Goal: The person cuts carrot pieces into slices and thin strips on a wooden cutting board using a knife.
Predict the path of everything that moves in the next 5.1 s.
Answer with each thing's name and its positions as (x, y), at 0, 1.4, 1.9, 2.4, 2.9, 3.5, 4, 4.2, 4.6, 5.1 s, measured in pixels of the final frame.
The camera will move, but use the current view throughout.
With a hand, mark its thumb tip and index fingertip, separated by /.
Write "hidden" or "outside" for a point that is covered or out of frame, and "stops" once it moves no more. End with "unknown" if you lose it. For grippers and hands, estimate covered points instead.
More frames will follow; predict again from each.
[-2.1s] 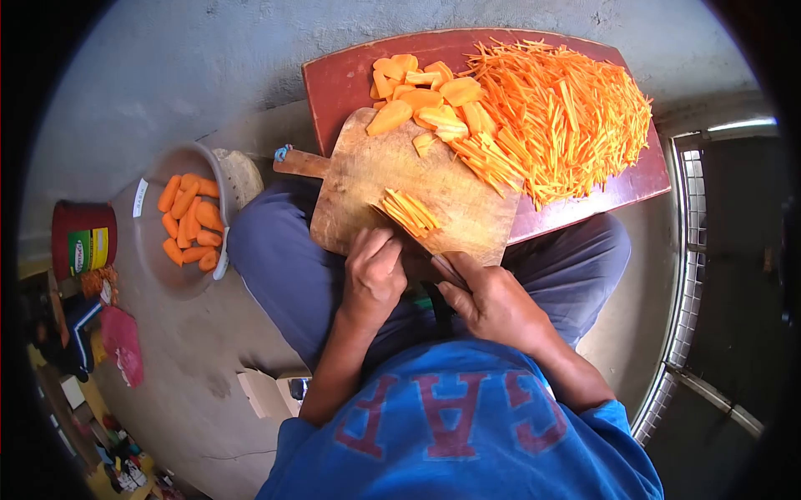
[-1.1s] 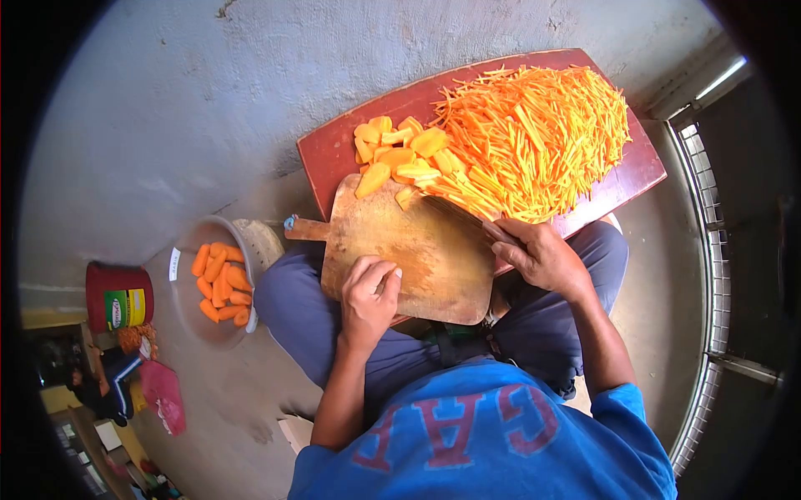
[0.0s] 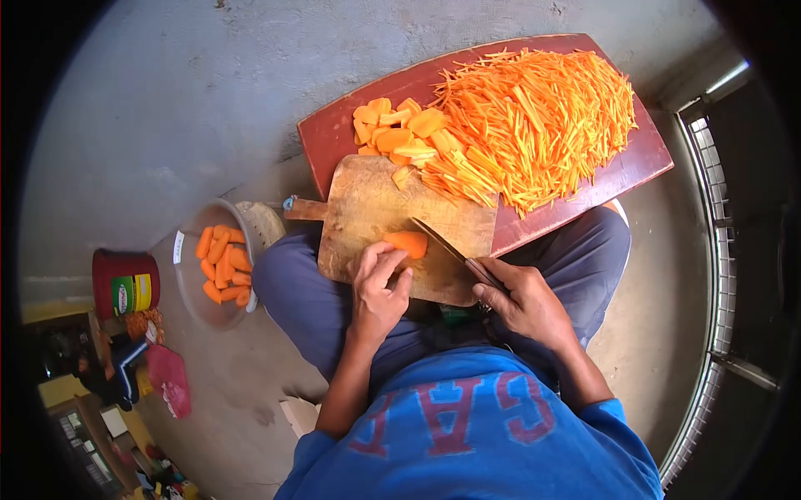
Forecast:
kitchen knife: (456, 254) (416, 257) (414, 256) (417, 263) (410, 262) (412, 264) (416, 270) (399, 259) (401, 262) (404, 268)
left hand: (410, 272)/(404, 255) (406, 272)/(411, 254) (404, 270)/(409, 256) (403, 274)/(407, 258) (406, 271)/(411, 255) (393, 277)/(403, 265) (397, 274)/(402, 259) (397, 273)/(403, 260) (393, 274)/(402, 260) (393, 280)/(397, 261)
right hand: (475, 289)/(474, 268) (439, 302)/(441, 279) (437, 298)/(443, 278) (440, 312)/(447, 290) (433, 309)/(438, 287) (435, 304)/(439, 282) (439, 316)/(441, 294) (422, 299)/(429, 282) (420, 304)/(431, 288) (429, 306)/(428, 283)

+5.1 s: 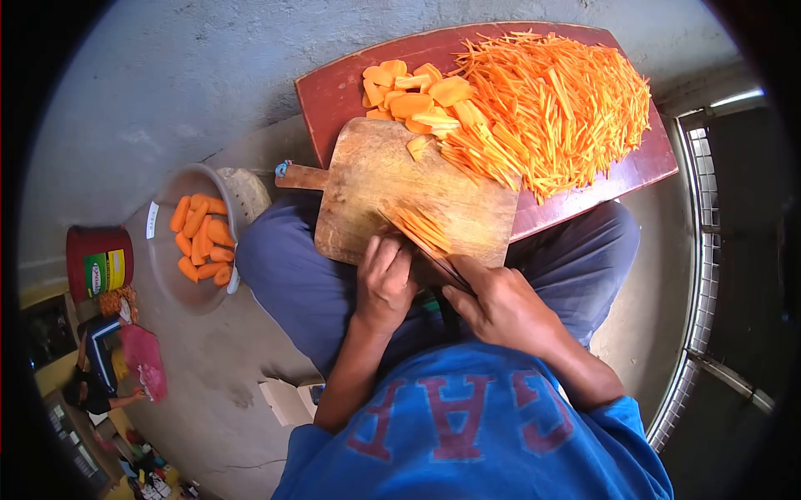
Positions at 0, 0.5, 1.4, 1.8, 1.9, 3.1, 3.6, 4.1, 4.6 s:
kitchen knife: (424, 251) (434, 251) (425, 249) (436, 252) (467, 226) (482, 225) (478, 230) (488, 249) (450, 212)
thick stack of carrot slices: (411, 105) (411, 105) (411, 105) (411, 105) (411, 105) (412, 103) (414, 226) (425, 232) (419, 226)
bunch of carrot strips: (421, 229) (421, 229) (421, 229) (423, 227) (444, 201) (472, 182) stops
left hand: (404, 262)/(412, 242) (402, 253)/(413, 243) (405, 251)/(412, 243) (384, 244)/(383, 241) (393, 244)/(391, 240) (396, 107)/(395, 92) (407, 231)/(396, 213) (423, 259)/(416, 210) (423, 239)/(410, 197)
right hand: (452, 296)/(450, 269) (461, 296)/(459, 268) (448, 288)/(453, 268) (465, 291)/(457, 259) (494, 260)/(488, 234) (504, 271)/(504, 250) (497, 273)/(497, 257) (502, 302)/(500, 271) (467, 261)/(463, 228)

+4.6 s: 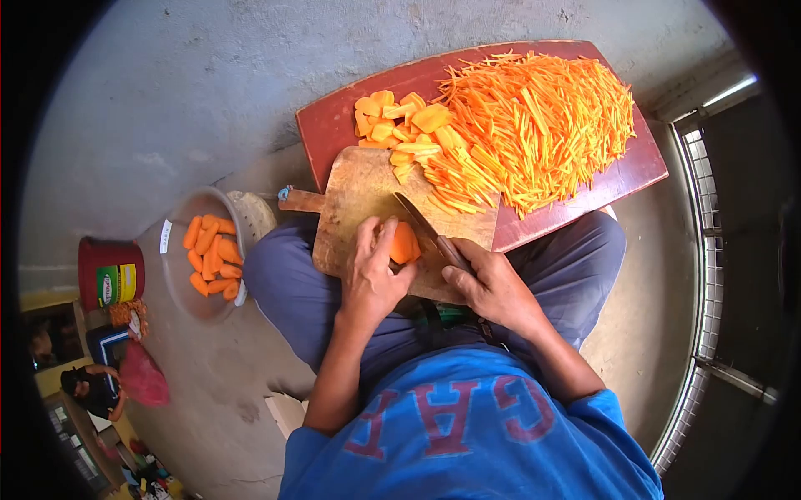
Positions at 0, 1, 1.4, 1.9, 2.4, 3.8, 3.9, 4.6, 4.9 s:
kitchen knife: (428, 229) (434, 255) (436, 255) (430, 253) (424, 244) (418, 245) (423, 252) (414, 244) (411, 242)
left hand: (408, 255)/(393, 217) (417, 259)/(403, 224) (405, 261)/(400, 226) (392, 263)/(398, 227) (391, 262)/(397, 233) (388, 264)/(394, 233) (388, 263)/(395, 233) (384, 263)/(394, 238) (384, 263)/(395, 240)
right hand: (444, 273)/(442, 243) (455, 303)/(458, 274) (453, 306)/(460, 282) (450, 300)/(456, 280) (446, 284)/(450, 266) (446, 287)/(442, 262) (447, 293)/(453, 275) (438, 283)/(439, 263) (438, 282)/(437, 261)

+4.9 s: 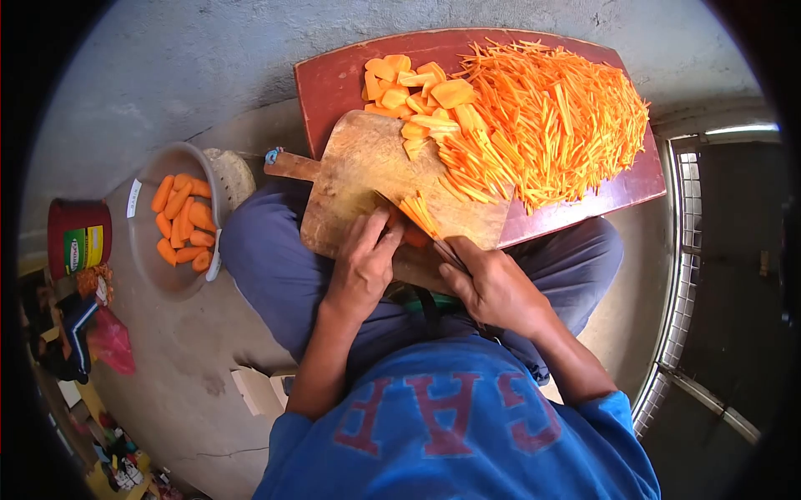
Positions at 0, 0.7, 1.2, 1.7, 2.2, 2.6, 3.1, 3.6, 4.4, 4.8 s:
kitchen knife: (421, 229) (426, 242) (417, 236) (411, 230) (402, 230) (417, 242) (406, 240) (394, 235) (399, 245) (399, 244)
thick stack of carrot slices: (411, 231) (405, 231) (405, 234) (402, 234) (400, 234) (397, 234) (398, 238) (396, 238) (392, 239) hidden
left hand: (383, 246)/(400, 222) (383, 243)/(399, 224) (380, 245)/(395, 228) (384, 249)/(396, 230) (379, 248)/(391, 231) (376, 248)/(388, 229) (374, 245)/(384, 230) (370, 246)/(382, 231) (369, 243)/(378, 231) (365, 243)/(375, 231)
right hand: (449, 276)/(447, 252) (449, 289)/(452, 267) (438, 280)/(447, 261) (435, 275)/(444, 259) (429, 273)/(430, 251) (443, 286)/(442, 263) (428, 282)/(429, 259) (421, 276)/(422, 254) (420, 282)/(432, 268) (418, 280)/(425, 262)

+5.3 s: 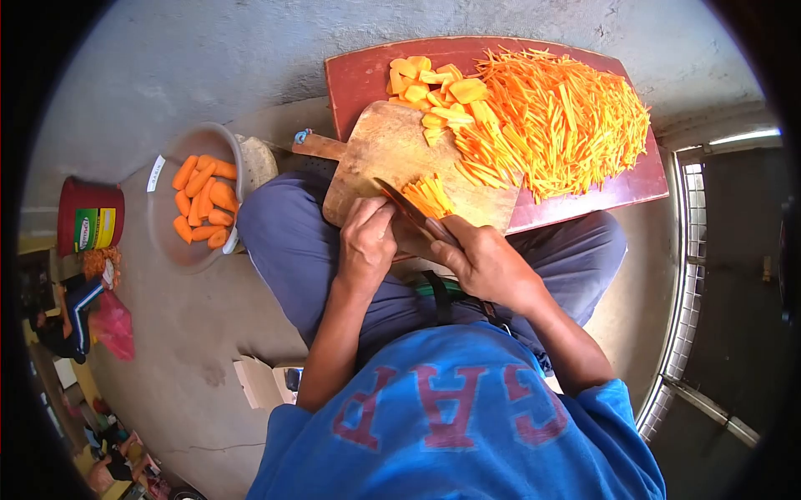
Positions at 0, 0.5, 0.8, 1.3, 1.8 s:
kitchen knife: (417, 215) (416, 220) (451, 202) (465, 200) (493, 176)
bunch of carrot strips: (428, 196) (428, 196) (428, 196) (466, 175) (500, 159)
left hand: (383, 218)/(394, 205) (381, 216)/(389, 204) (383, 207)/(382, 198) (390, 181)/(386, 170) (426, 133)/(434, 100)
right hand: (437, 247)/(443, 237) (432, 254)/(439, 240) (455, 243)/(456, 230) (480, 241)/(486, 233) (507, 216)/(515, 205)

